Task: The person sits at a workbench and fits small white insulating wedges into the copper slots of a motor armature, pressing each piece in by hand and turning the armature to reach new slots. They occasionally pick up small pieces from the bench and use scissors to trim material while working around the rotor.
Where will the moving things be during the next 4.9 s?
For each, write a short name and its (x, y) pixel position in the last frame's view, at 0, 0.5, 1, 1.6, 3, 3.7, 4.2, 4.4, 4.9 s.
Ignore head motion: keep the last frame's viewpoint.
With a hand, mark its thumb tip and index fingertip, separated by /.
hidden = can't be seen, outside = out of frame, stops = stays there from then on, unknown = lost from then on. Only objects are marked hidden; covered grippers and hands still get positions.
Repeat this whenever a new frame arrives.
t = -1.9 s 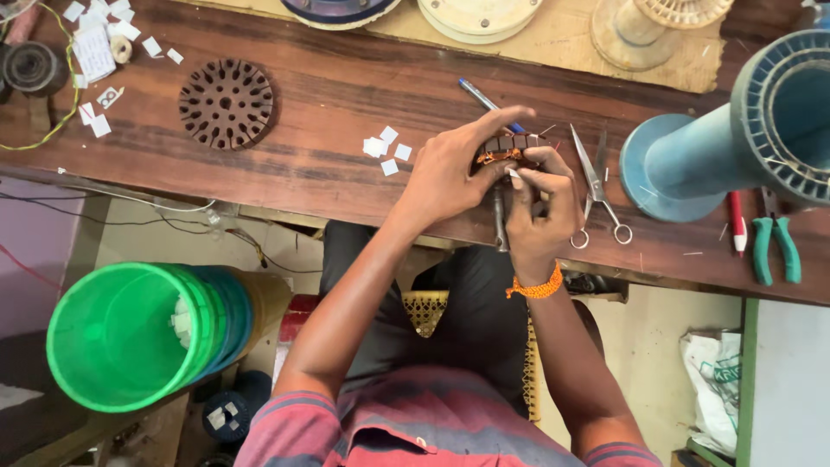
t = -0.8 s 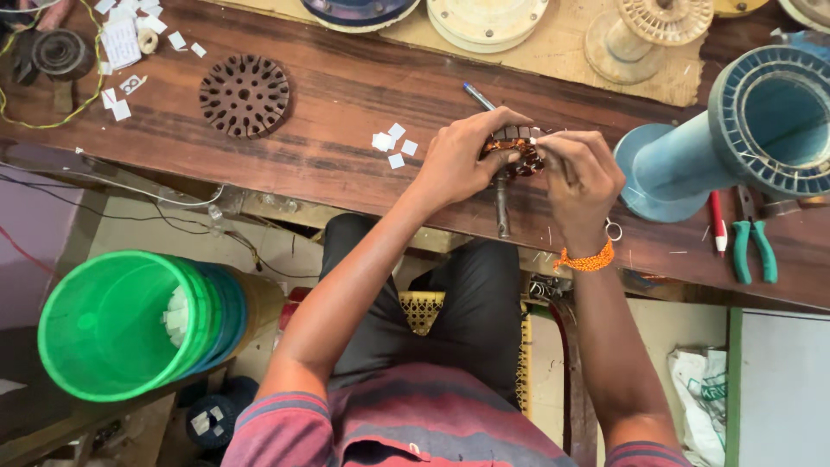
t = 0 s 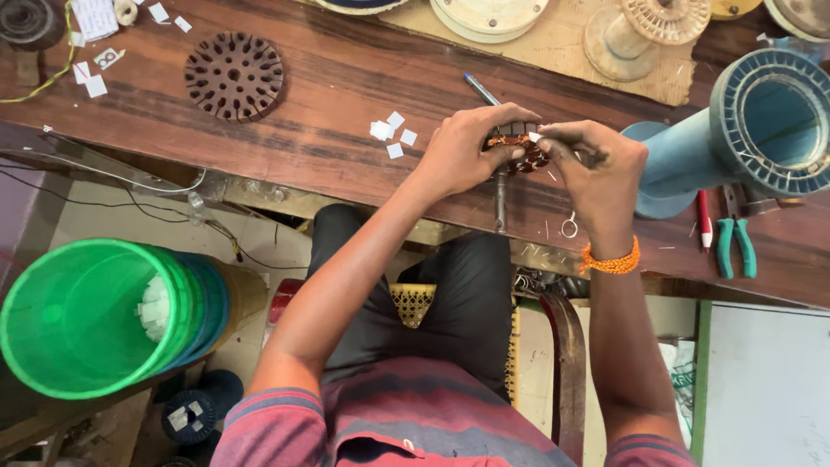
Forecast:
copper-wound motor armature with shaft: (512, 148) (535, 127) (534, 186) (536, 259) (513, 264) (511, 291) (518, 309) (519, 314) (518, 331)
small white insulating piece: (534, 136) (547, 117) (541, 180) (545, 236) (516, 240) (516, 268) (518, 280) (519, 291) (519, 299)
left hand: (518, 152)/(533, 114) (537, 127)/(545, 76) (531, 188)/(536, 167) (537, 235)/(543, 207) (508, 260)/(523, 210) (511, 270)/(498, 242) (514, 285)/(503, 257) (519, 296)/(505, 265) (517, 305)/(499, 286)
right hand: (544, 140)/(547, 128) (555, 122)/(560, 107) (552, 185)/(557, 177) (554, 249)/(555, 242) (515, 247)/(529, 216) (513, 270)/(529, 239) (518, 283)/(533, 255) (525, 288)/(537, 260) (522, 300)/(534, 269)

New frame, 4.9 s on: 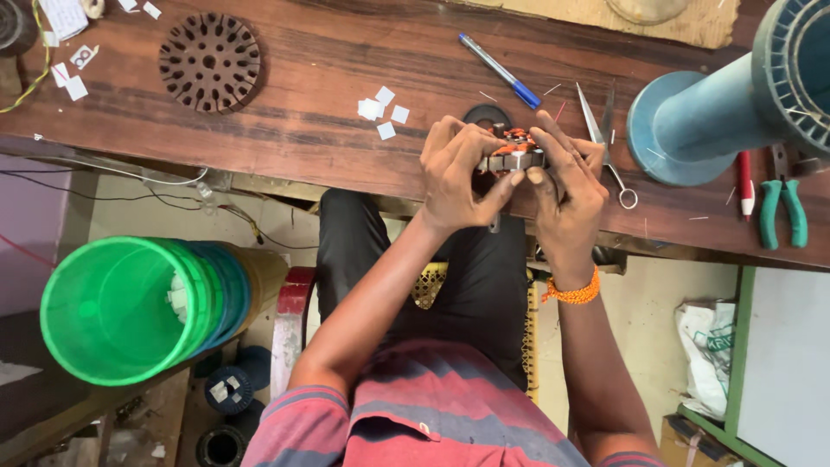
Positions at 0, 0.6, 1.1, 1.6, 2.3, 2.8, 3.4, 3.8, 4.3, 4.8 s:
copper-wound motor armature with shaft: (511, 154) (502, 173) (497, 157) (520, 151) (527, 190) stops
steel scissors: (602, 150) (602, 150) (602, 150) (602, 150) (602, 150) (621, 203) (606, 330) (525, 330) (520, 327) (657, 245)
small white insulating piece: (520, 162) (518, 174) (516, 154) (544, 149) hidden hidden hidden hidden hidden hidden
small white insulating piece: (385, 130) (385, 130) (385, 130) (385, 130) (393, 197) (408, 228) (490, 274) (517, 278) (509, 281) (519, 271)
left hand: (519, 171)/(498, 147) (493, 189)/(510, 158) (487, 169)/(506, 131) (516, 155)/(537, 115) (395, 231)/(387, 194) (407, 235)/(404, 224) (482, 273)/(489, 257) (511, 274)/(512, 267) (505, 274)/(507, 273) (511, 276)/(510, 275)
right hand: (524, 163)/(536, 126) (503, 181)/(521, 146) (505, 164)/(520, 130) (516, 144)/(528, 112) (631, 216)/(639, 209) (614, 238)/(659, 208) (553, 343)/(553, 314) (518, 394)/(501, 345) (519, 380)/(504, 351) (644, 291)/(647, 250)

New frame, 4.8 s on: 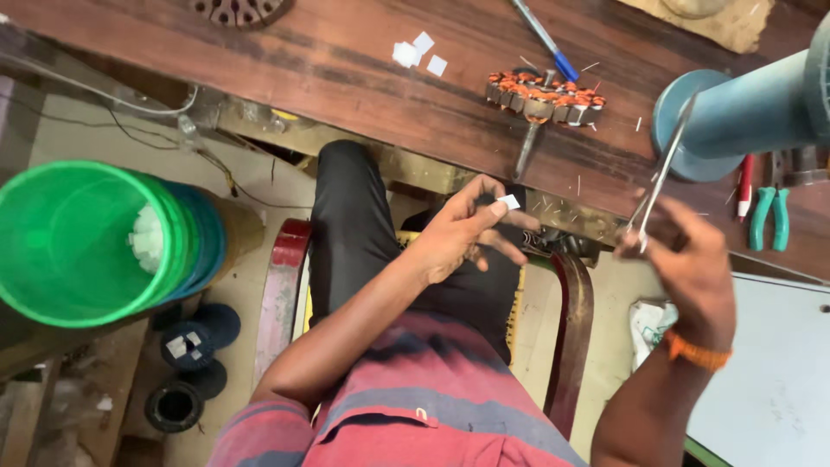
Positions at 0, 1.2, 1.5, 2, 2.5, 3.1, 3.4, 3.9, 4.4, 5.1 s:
steel scissors: (659, 179) (707, 113) stops
small white insulating piece: (508, 202) (511, 204) (498, 187) (502, 167) (516, 182) (487, 202) (481, 227) (499, 245) (489, 219) (486, 199)
left hand: (500, 205)/(497, 206) (503, 194)/(504, 194) (486, 182)/(488, 180) (490, 175)/(495, 154) (507, 181)/(517, 172) (472, 198)/(474, 192) (471, 223)/(473, 215) (488, 240)/(488, 236) (476, 216)/(478, 213) (476, 201)/(472, 198)
right hand: (629, 236)/(637, 198) (518, 208)/(522, 200) (506, 196)/(510, 184) (503, 160)/(503, 150) (513, 173)/(524, 145) (491, 204)/(500, 193) (485, 227)/(491, 218) (494, 247)/(509, 239) (495, 227)/(505, 213) (484, 192)/(482, 184)

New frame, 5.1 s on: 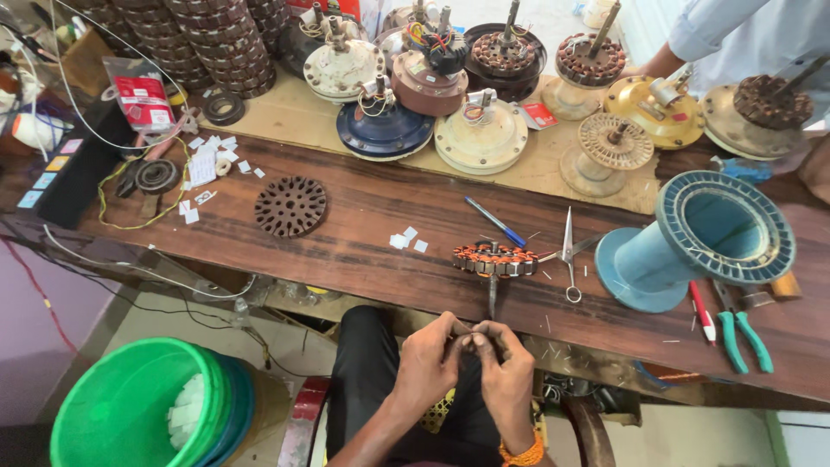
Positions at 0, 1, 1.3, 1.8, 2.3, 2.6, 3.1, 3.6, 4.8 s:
small white insulating piece: (472, 333) (465, 383) (480, 390) (480, 421) (580, 357) (515, 293) (519, 283) (516, 295) (522, 259)
left hand: (466, 337)/(462, 334) (457, 397)/(455, 383) (472, 400)/(477, 371) (493, 288)/(505, 239) (497, 276)/(510, 219) (499, 280)/(508, 224) (508, 276)/(516, 228) (510, 275)/(519, 246) (520, 273)/(528, 238)
right hand: (476, 331)/(474, 325) (467, 377)/(470, 375) (495, 395)/(489, 393) (481, 420)/(478, 416) (579, 355)/(585, 355) (521, 287)/(525, 283) (520, 279)/(530, 278) (516, 294)/(526, 290) (532, 261)/(531, 251)

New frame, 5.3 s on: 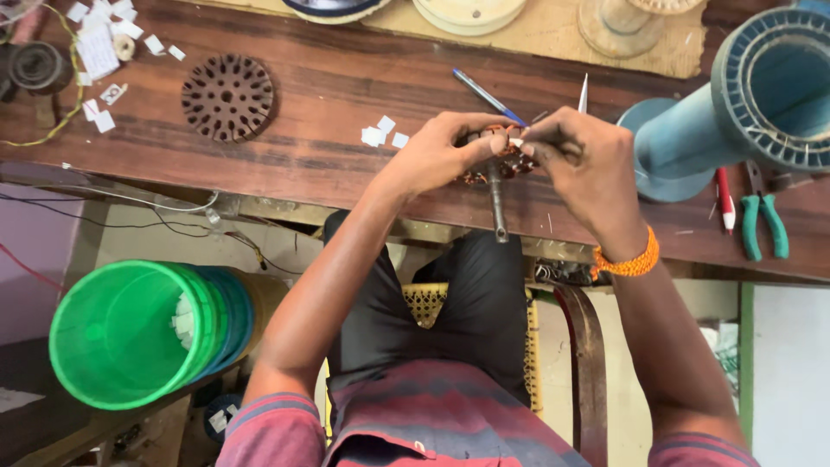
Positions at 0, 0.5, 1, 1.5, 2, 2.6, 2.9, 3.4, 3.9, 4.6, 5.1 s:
copper-wound motor armature with shaft: (497, 154) (499, 157) (511, 151) (507, 148) (492, 161) (490, 181) (493, 188) (495, 194) (501, 181) (496, 156) (493, 168)
steel scissors: (581, 127) (581, 127) (581, 127) (581, 127) (581, 127) (581, 127) (581, 127) (581, 127) (581, 127) (581, 127) (571, 147)
small white insulating piece: (515, 141) (513, 158) (522, 150) (517, 142) (501, 168) (498, 192) (504, 199) (508, 203) (510, 183) (519, 155) hidden
left hand: (502, 143)/(512, 128) (505, 166)/(511, 135) (514, 156)/(520, 127) (505, 162)/(513, 124) (499, 181)/(490, 127) (497, 196)/(482, 169) (501, 201)/(486, 175) (504, 208)/(487, 183) (509, 191)/(492, 168) (496, 175)/(509, 131) (480, 198)/(469, 131)
right hand: (529, 146)/(532, 137) (538, 159)/(529, 149) (538, 168)/(526, 152) (527, 156)/(525, 140) (501, 179)/(509, 136) (497, 192)/(506, 158) (499, 198)/(512, 165) (506, 203)/(513, 175) (506, 187)/(519, 160) (578, 179)/(576, 177) (545, 189)/(550, 155)

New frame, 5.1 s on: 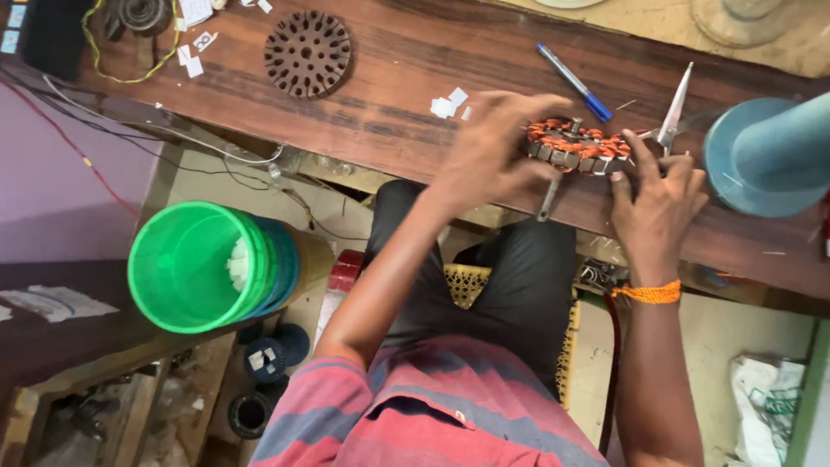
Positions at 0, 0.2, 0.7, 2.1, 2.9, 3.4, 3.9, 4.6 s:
steel scissors: (665, 135) (669, 135) (701, 143) (696, 220) (675, 252) (606, 252) (601, 242) (600, 243)
small white insulating piece: (467, 113) (478, 114) (480, 164) hidden (628, 198) (597, 183) (586, 182) (587, 183)
left hand: (550, 179)/(551, 106) (485, 138)/(476, 106) (461, 196)/(471, 170) (553, 272)/(576, 285) (608, 187)/(619, 177) (586, 171)/(590, 163) (577, 168)/(575, 168) (575, 166)/(575, 171)
right hand: (618, 181)/(631, 144) (623, 172)/(629, 154) (641, 155)/(652, 127) (673, 248)/(709, 205) (609, 304)/(596, 256) (575, 316)/(557, 268) (570, 310)/(554, 267) (569, 304)/(552, 267)

